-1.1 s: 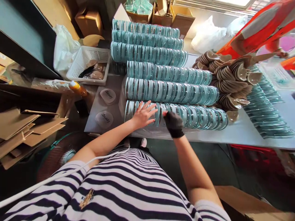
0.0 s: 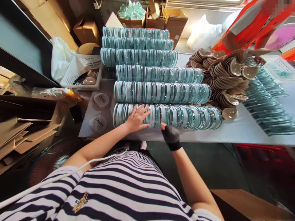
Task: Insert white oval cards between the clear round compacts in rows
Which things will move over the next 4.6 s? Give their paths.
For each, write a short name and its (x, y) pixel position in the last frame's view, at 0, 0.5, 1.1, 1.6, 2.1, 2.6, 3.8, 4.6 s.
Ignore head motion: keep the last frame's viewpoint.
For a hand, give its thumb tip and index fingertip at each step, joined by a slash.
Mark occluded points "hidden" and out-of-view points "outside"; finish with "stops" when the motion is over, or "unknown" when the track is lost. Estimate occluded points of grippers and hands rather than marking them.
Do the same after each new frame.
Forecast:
left hand: (148, 123)/(151, 111) (157, 123)/(158, 111) (156, 124)/(159, 111) (168, 122)/(171, 110) (168, 122)/(170, 110) (180, 122)/(178, 109) (187, 124)/(187, 111) (195, 124)/(198, 110)
right hand: (163, 126)/(161, 122) (161, 109)/(160, 108) (158, 132)/(156, 130) (171, 107)/(172, 108) (168, 132)/(167, 133) (182, 108)/(182, 108) unknown

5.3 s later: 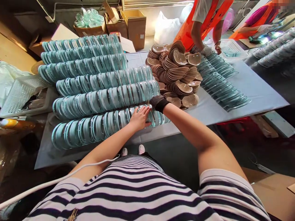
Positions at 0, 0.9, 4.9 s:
left hand: (151, 122)/(151, 108) (159, 121)/(159, 107) (45, 162)/(48, 157)
right hand: (152, 104)/(152, 104) (166, 106)/(166, 104) (43, 150)/(51, 149)

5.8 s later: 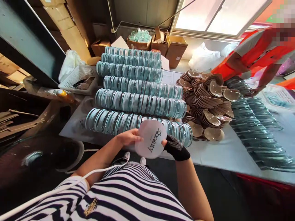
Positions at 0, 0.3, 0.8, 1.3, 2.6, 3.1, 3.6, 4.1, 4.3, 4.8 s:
stack of white oval cards: (150, 139) (148, 137) (151, 133) (153, 128) (182, 118) (182, 117) (177, 118) (172, 114) (172, 113) (171, 116)
white oval card: hidden hidden hidden hidden hidden hidden (185, 121) (178, 152) (175, 138) hidden
left hand: (141, 141)/(146, 142) (140, 140)/(146, 141) (145, 136)/(149, 133) (154, 131)/(155, 127) (181, 120)/(181, 117) (181, 120)/(181, 116) (181, 126)/(180, 122) (171, 117)/(170, 112) stops
right hand: (160, 144)/(154, 142) (158, 142)/(152, 138) (163, 134)/(162, 129) unknown

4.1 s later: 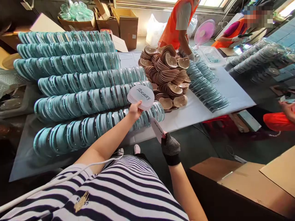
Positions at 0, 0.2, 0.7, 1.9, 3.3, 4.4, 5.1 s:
stack of white oval cards: (141, 97) (141, 97) (141, 99) (133, 100) (134, 99) (122, 99) (122, 100)
white oval card: (157, 130) (152, 118) hidden hidden hidden hidden hidden
left hand: (140, 101)/(139, 96) (141, 101)/(140, 96) (142, 102)/(140, 97) (133, 103)/(132, 98) (135, 103)/(134, 98) (123, 102)/(122, 98) (122, 103)/(121, 97)
right hand: (163, 134)/(161, 132) (155, 126)/(156, 124) (151, 122)/(150, 123) (150, 133)/(151, 132) (145, 113)/(145, 113) (136, 126)/(138, 126) (133, 125)/(133, 127)

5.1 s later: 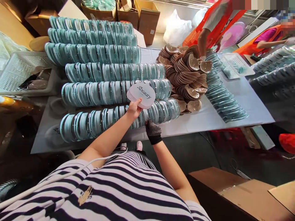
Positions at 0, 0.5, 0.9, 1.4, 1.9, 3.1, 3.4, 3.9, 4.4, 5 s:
stack of white oval cards: (142, 96) (142, 93) (130, 100) (129, 96) (127, 96) (128, 104) (120, 98) (122, 99) (121, 98) (114, 105)
white oval card: hidden hidden (136, 101) (143, 134) (138, 117) hidden hidden hidden hidden hidden
white oval card: hidden hidden hidden hidden hidden (133, 105) (145, 129) (131, 125) hidden hidden
left hand: (142, 99)/(140, 93) (143, 98)/(141, 92) (136, 107)/(135, 103) (129, 99)/(127, 94) (127, 100)/(126, 95) (131, 111)/(131, 107) (122, 101)/(121, 97) (120, 100)/(120, 96) (120, 101)/(120, 96) (119, 111)/(119, 108)
right hand: (147, 122)/(146, 123) (147, 119)/(147, 119) (141, 109)/(144, 102) (148, 140)/(147, 137) (141, 126)/(141, 127) (135, 114)/(140, 107) (148, 136)/(150, 135) (132, 128)/(133, 128) (123, 127)/(123, 125) (124, 113)/(129, 108)

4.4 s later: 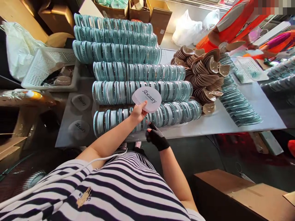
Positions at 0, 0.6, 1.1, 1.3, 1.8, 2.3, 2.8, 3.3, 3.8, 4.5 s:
stack of white oval cards: (147, 99) (143, 106) (135, 98) (134, 98) (134, 99) (135, 98) (135, 100) (138, 101) (127, 100) (119, 96)
white oval card: hidden (151, 107) (144, 137) (145, 138) (142, 128) hidden hidden hidden hidden hidden
white oval card: hidden hidden hidden hidden hidden hidden hidden hidden (154, 117) (130, 133)
left hand: (146, 101)/(145, 97) (148, 112)/(147, 109) (135, 100)/(133, 95) (135, 100)/(133, 95) (134, 100)/(133, 95) (135, 100)/(133, 94) (136, 101)/(134, 95) (139, 105)/(139, 102) (128, 103)/(127, 100) (119, 98)/(118, 94)
right hand: (147, 128)/(145, 125) (155, 114)/(157, 109) (148, 144)/(146, 140) (150, 144)/(149, 139) (144, 131)/(145, 131) (138, 128)/(137, 124) (139, 125)/(137, 126) (152, 115)/(155, 109) (154, 127)/(157, 125) (132, 136)/(133, 130)

